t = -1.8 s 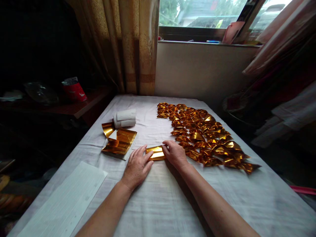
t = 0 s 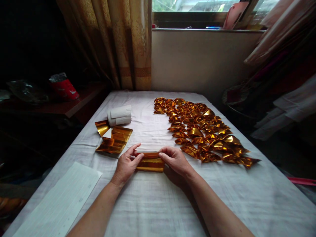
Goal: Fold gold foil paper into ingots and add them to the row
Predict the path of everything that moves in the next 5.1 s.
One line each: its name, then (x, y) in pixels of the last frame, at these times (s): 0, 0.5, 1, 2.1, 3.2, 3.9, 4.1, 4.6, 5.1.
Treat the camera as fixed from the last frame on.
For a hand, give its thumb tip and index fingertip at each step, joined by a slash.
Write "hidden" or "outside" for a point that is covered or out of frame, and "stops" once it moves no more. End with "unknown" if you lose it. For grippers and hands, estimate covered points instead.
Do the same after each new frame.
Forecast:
left hand: (143, 154)/(140, 144) (143, 154)/(141, 146) (142, 154)/(142, 148) (158, 173)/(159, 159) (151, 164)/(153, 154) (143, 155)/(142, 158) (143, 155)/(142, 160) (144, 155)/(144, 154) (147, 163)/(145, 159)

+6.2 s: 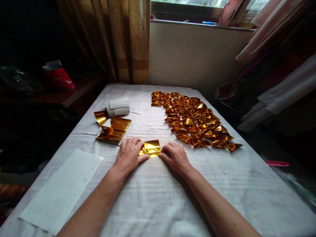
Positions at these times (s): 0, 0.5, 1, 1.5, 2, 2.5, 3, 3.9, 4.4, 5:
left hand: (147, 156)/(144, 147) (153, 154)/(145, 146) (139, 155)/(142, 146) (152, 158)/(155, 152) (153, 152)/(153, 150) (155, 155)/(154, 149) (154, 155)/(154, 149) (153, 153)/(153, 144) (155, 161)/(152, 147) (154, 159)/(152, 149)
right hand: (159, 153)/(163, 154) (160, 152)/(160, 145) (161, 152)/(160, 146) (161, 152)/(162, 145) (166, 149)/(163, 149) (164, 151)/(161, 146) (159, 143)/(158, 141) (156, 145)/(155, 147) (158, 143)/(155, 140) (159, 144)/(156, 142)

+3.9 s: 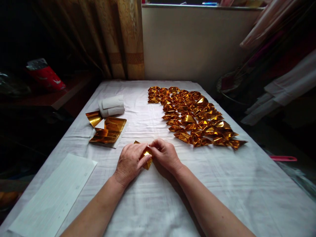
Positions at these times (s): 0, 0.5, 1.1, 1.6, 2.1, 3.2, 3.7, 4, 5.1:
gold foil sheet with white backing: (147, 157) (145, 153) (145, 153) (139, 145) (149, 146) (147, 145) (146, 145) (145, 142) (145, 141)
left hand: (149, 155)/(149, 145) (152, 164)/(148, 149) (151, 162)/(148, 151) (146, 156)/(148, 152) (139, 150)/(142, 149) (146, 156)/(147, 150) (144, 153)/(145, 152) (140, 149)/(139, 151) (152, 157)/(153, 149)
right hand: (152, 147)/(151, 148) (154, 145)/(151, 141) (155, 145)/(153, 143) (151, 147)/(151, 143) (154, 150)/(150, 135) (155, 149)/(153, 148) (151, 152)/(150, 150) (154, 146)/(153, 148) (154, 144)/(156, 144)

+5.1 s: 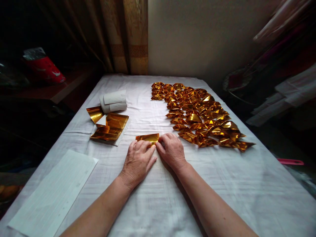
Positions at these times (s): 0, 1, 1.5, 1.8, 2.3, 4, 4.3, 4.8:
gold foil sheet with white backing: (148, 139) (147, 138) (148, 140) (148, 140) (148, 139) (150, 116) (148, 115) (147, 119)
left hand: (155, 156)/(156, 148) (148, 157)/(146, 146) (147, 161)/(144, 147) (146, 162)/(142, 147) (145, 159)/(140, 144) (149, 130)/(149, 122) (150, 128)/(150, 126) (138, 123)/(143, 120)
right hand: (157, 142)/(159, 143) (149, 151)/(145, 145) (157, 159)/(157, 143) (158, 158)/(158, 143) (161, 147)/(159, 135) (154, 124)/(153, 119) (151, 129)/(147, 123) (158, 123)/(161, 108)

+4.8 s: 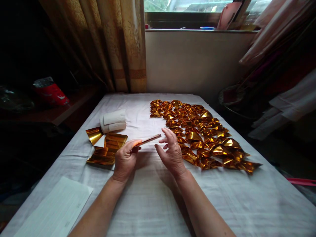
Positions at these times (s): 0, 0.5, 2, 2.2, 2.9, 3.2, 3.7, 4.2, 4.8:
gold foil sheet with white backing: (147, 140) (147, 149) (146, 149) (146, 150) (147, 151) (148, 151) (145, 151) (146, 156) (148, 156)
left hand: (138, 146)/(142, 142) (141, 158)/(146, 157) (148, 166)/(151, 161) (146, 166)/(149, 162) (139, 161)/(137, 163) (140, 162)/(139, 152) (134, 157)/(136, 154) (131, 155)/(129, 144) (147, 172)/(148, 157)
right hand: (158, 145)/(160, 130) (157, 156)/(152, 156) (155, 155)/(156, 151) (159, 155)/(157, 152) (160, 154)/(156, 149) (159, 158)/(156, 148) (156, 153)/(153, 154) (155, 151)/(156, 157) (162, 160)/(155, 147)

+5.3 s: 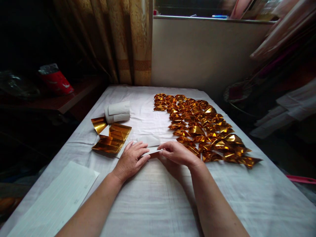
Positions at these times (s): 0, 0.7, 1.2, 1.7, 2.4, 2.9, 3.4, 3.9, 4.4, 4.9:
left hand: (148, 156)/(150, 151) (139, 149)/(147, 141) (151, 158)/(154, 151) (150, 159)/(153, 152) (138, 162)/(141, 159) (139, 158)/(142, 157) (140, 151)/(142, 149) (145, 153)/(143, 155) (143, 151)/(141, 153) (141, 151)/(141, 150)
right hand: (160, 153)/(158, 155) (157, 145)/(160, 149) (158, 145)/(161, 149) (156, 148)/(161, 147) (161, 149)/(163, 149) (155, 152)/(151, 151) (153, 147)/(151, 148) (148, 153)/(146, 153) (148, 151)/(150, 153) (146, 151)/(150, 152)

